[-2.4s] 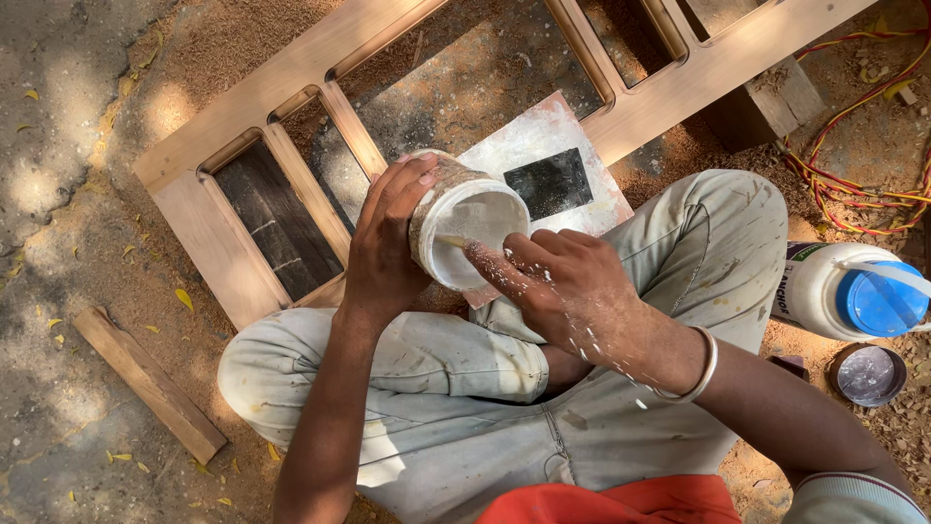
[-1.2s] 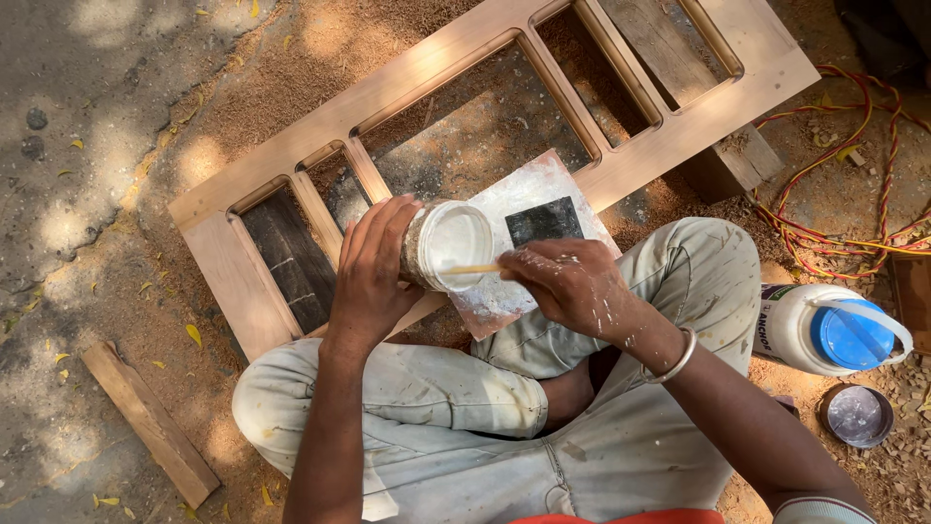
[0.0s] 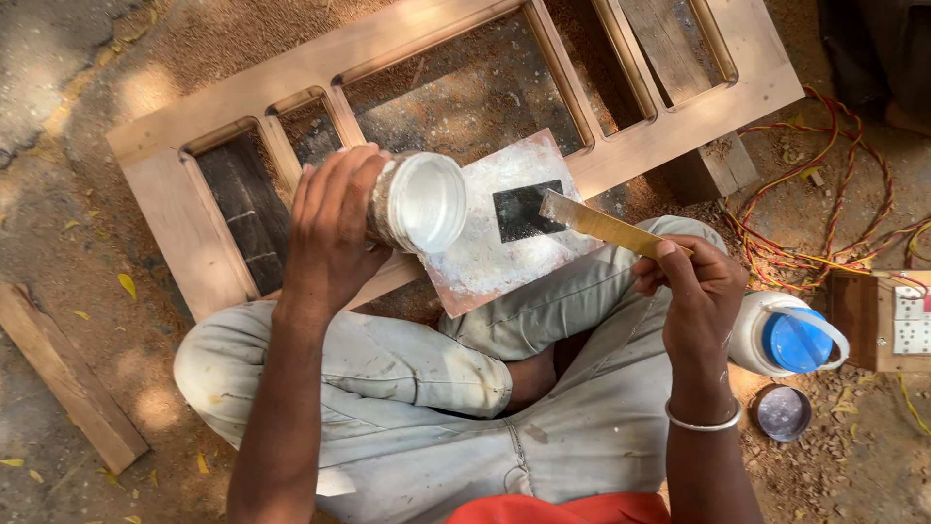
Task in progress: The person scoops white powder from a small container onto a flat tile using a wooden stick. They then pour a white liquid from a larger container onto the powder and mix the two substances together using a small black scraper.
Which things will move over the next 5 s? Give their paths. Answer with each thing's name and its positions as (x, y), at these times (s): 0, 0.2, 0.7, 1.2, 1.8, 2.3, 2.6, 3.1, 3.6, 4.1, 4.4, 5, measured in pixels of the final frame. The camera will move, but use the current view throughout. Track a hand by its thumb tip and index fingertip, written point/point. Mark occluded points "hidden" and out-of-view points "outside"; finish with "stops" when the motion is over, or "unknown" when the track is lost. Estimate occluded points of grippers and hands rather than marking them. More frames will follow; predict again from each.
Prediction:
small plastic jar of white powder: (407, 202) (391, 190) (395, 195) (399, 197) (390, 189) (398, 196) (403, 200) (410, 206) (406, 205) (417, 201) (439, 200) (451, 201)
flat yellow wooden stick: (605, 227) (582, 243) (509, 241) (509, 241) (509, 241) (509, 241) (509, 241) (509, 241) (508, 240) (560, 265) (545, 243) (500, 230)
small black rectangular scraper: (527, 211) (527, 211) (527, 211) (527, 212) (560, 190) (799, 377) (764, 418) stops
left hand: (388, 245)/(380, 158) (389, 234)/(356, 147) (394, 240)/(361, 149) (394, 245)/(370, 151) (405, 232)/(363, 147) unknown
right hand: (666, 244)/(649, 249) (649, 258)/(632, 261) (556, 248)/(577, 224) (546, 240)/(559, 183) (559, 230)/(567, 233) (822, 408)/(823, 418) (790, 436)/(783, 444) (748, 359)/(763, 356) (525, 280)/(531, 293) (582, 301)/(585, 288) (548, 274)/(550, 256) (507, 241)/(505, 246)

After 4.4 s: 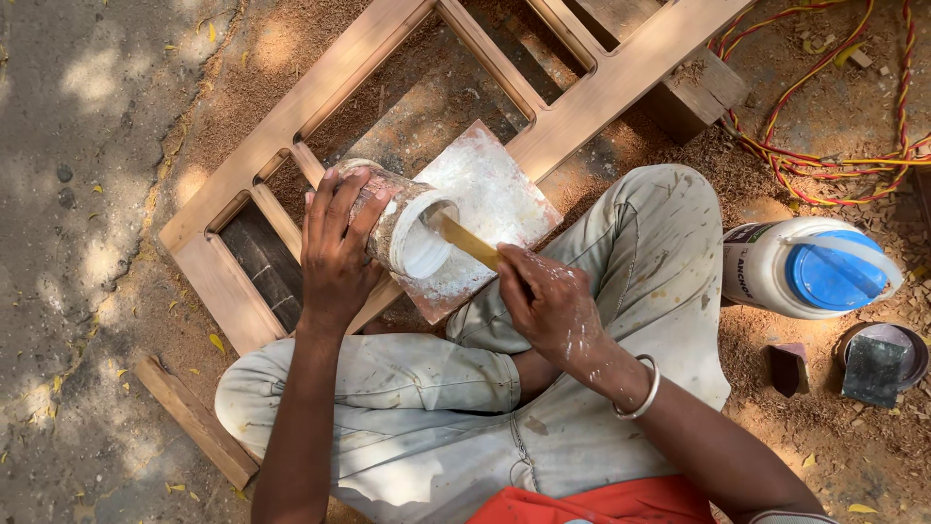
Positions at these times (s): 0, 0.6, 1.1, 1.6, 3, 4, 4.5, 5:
small plastic jar of white powder: (393, 220) (406, 217) (384, 214) (357, 211) (402, 216) (391, 219) (367, 211) (368, 214)
flat yellow wooden stick: (468, 242) (452, 234) (466, 237) (501, 230) (433, 241) (470, 237) (522, 217) (493, 217)
left hand: (383, 242)/(380, 193) (395, 245)/(395, 193) (371, 247)/(374, 182) (333, 243)/(347, 174) (385, 238)/(387, 193) (389, 252)/(362, 185) (367, 256)/(336, 182) (368, 257)/(333, 183)
right hand: (500, 268)/(500, 248) (473, 240)/(477, 244) (512, 245)/(513, 250) (551, 246)/(560, 239) (452, 244)/(462, 250) (526, 240)/(527, 249) (572, 234)/(579, 235) (556, 248)/(556, 242)

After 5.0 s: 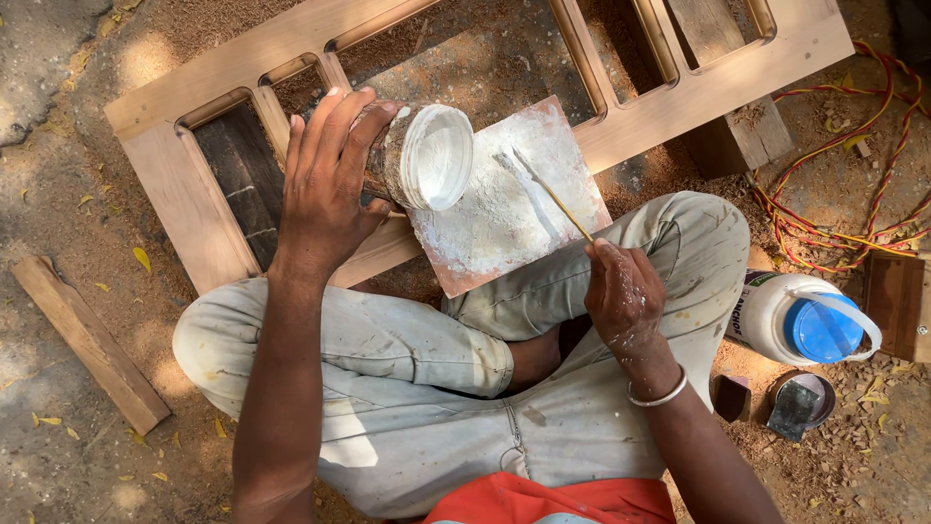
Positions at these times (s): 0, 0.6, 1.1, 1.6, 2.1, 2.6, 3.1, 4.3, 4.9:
small plastic jar of white powder: (409, 154) (399, 141) (349, 113) (350, 125) (399, 152) (447, 131) (471, 143) (455, 147) (429, 128)
flat yellow wooden stick: (554, 198) (578, 186) (564, 202) (584, 188) (591, 236) (583, 225) (568, 222) (540, 200) (613, 218)
left hand: (386, 203)/(390, 107) (420, 194)/(354, 91) (405, 177)/(289, 82) (410, 184)/(285, 89) (370, 189)/(382, 110) (416, 139)/(463, 93) (426, 158)/(471, 97) (420, 187)/(432, 96) (395, 137)/(424, 78)
right hand: (590, 245)/(596, 239) (616, 234)/(623, 234) (592, 245)/(599, 245) (603, 243)/(611, 243) (645, 263)/(635, 263) (633, 238)/(624, 242) (605, 239)/(601, 234) (589, 225)/(597, 213) (673, 236)/(668, 230)

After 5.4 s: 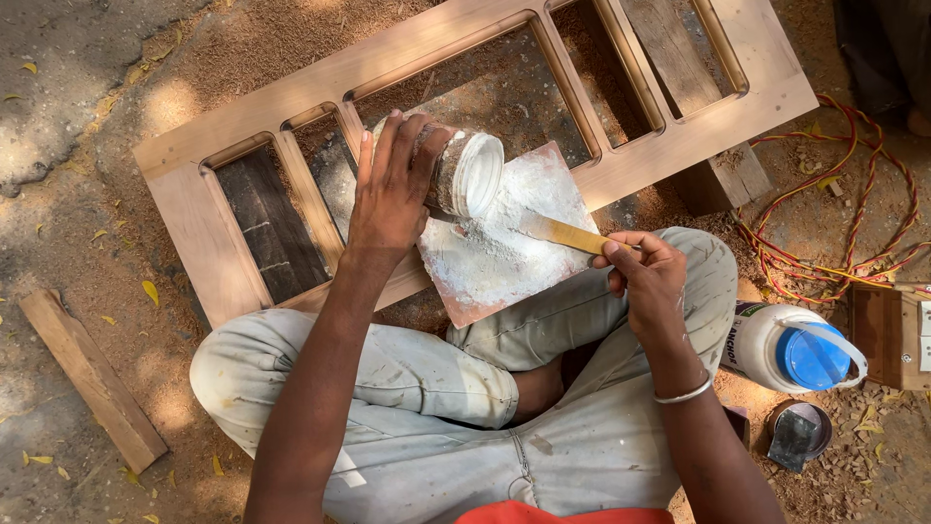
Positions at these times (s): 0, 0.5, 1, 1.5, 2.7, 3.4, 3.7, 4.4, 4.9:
small plastic jar of white powder: (445, 169) (447, 175) (459, 176) (444, 164) (464, 190) (600, 377) outside outside outside
flat yellow wooden stick: (566, 234) (582, 230) (535, 215) (576, 195) (574, 249) (566, 239) stops
small black rectangular scraper: (793, 441) (793, 441) (793, 441) (793, 441) (793, 441) (793, 441) (793, 441) (793, 441) (785, 424)
left hand: (412, 199)/(445, 129) (416, 203)/(443, 134) (436, 224)/(438, 129) (438, 215)/(411, 121) (500, 260)/(436, 157) (570, 397)/(585, 323) (561, 407)/(579, 380) (564, 395)/(573, 377) (559, 394)/(567, 375)
right hand: (611, 243)/(607, 241) (630, 244)/(626, 237) (566, 245)/(574, 237) (627, 239)/(632, 230) (594, 278)/(609, 278) (615, 430)/(740, 363) (863, 474)/outside (784, 434)/(857, 454) (737, 429)/(806, 442)

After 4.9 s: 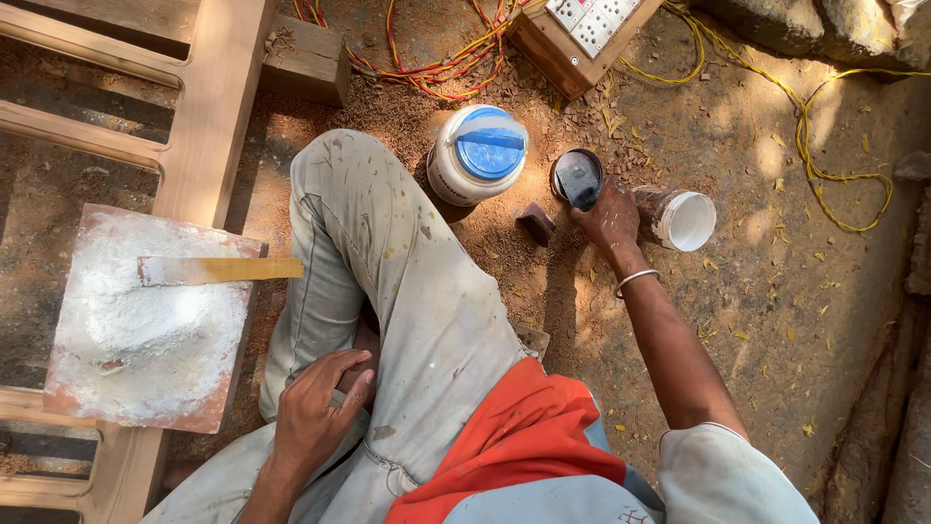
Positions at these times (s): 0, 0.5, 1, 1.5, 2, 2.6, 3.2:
small black rectangular scraper: (580, 183) (631, 146) (475, 175) (131, 354) (188, 394) (220, 398) (242, 403)
left hand: (369, 377)/(362, 355) (369, 376)/(363, 355) (361, 379)/(354, 359) (330, 407)/(319, 390) outside (91, 401)/(74, 393) (84, 398)/(91, 393)
right hand: (566, 214)/(612, 174) (601, 175)/(647, 157) (502, 201)/(514, 158) (234, 357)/(222, 300) (264, 352)/(264, 360) (277, 381)/(283, 385) (282, 379)/(295, 385)

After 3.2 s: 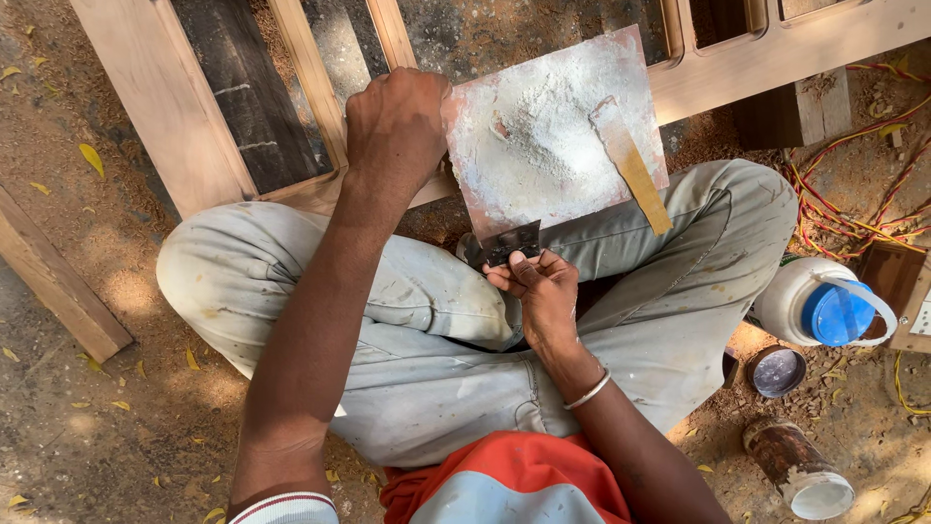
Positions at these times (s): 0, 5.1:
small plastic jar of white powder: (796, 469) (834, 429)
small black rectangular scraper: (512, 245) (639, 218)
round dark jar lid: (777, 371) (861, 444)
right hand: (516, 250)/(517, 264) (799, 415)/(885, 446)

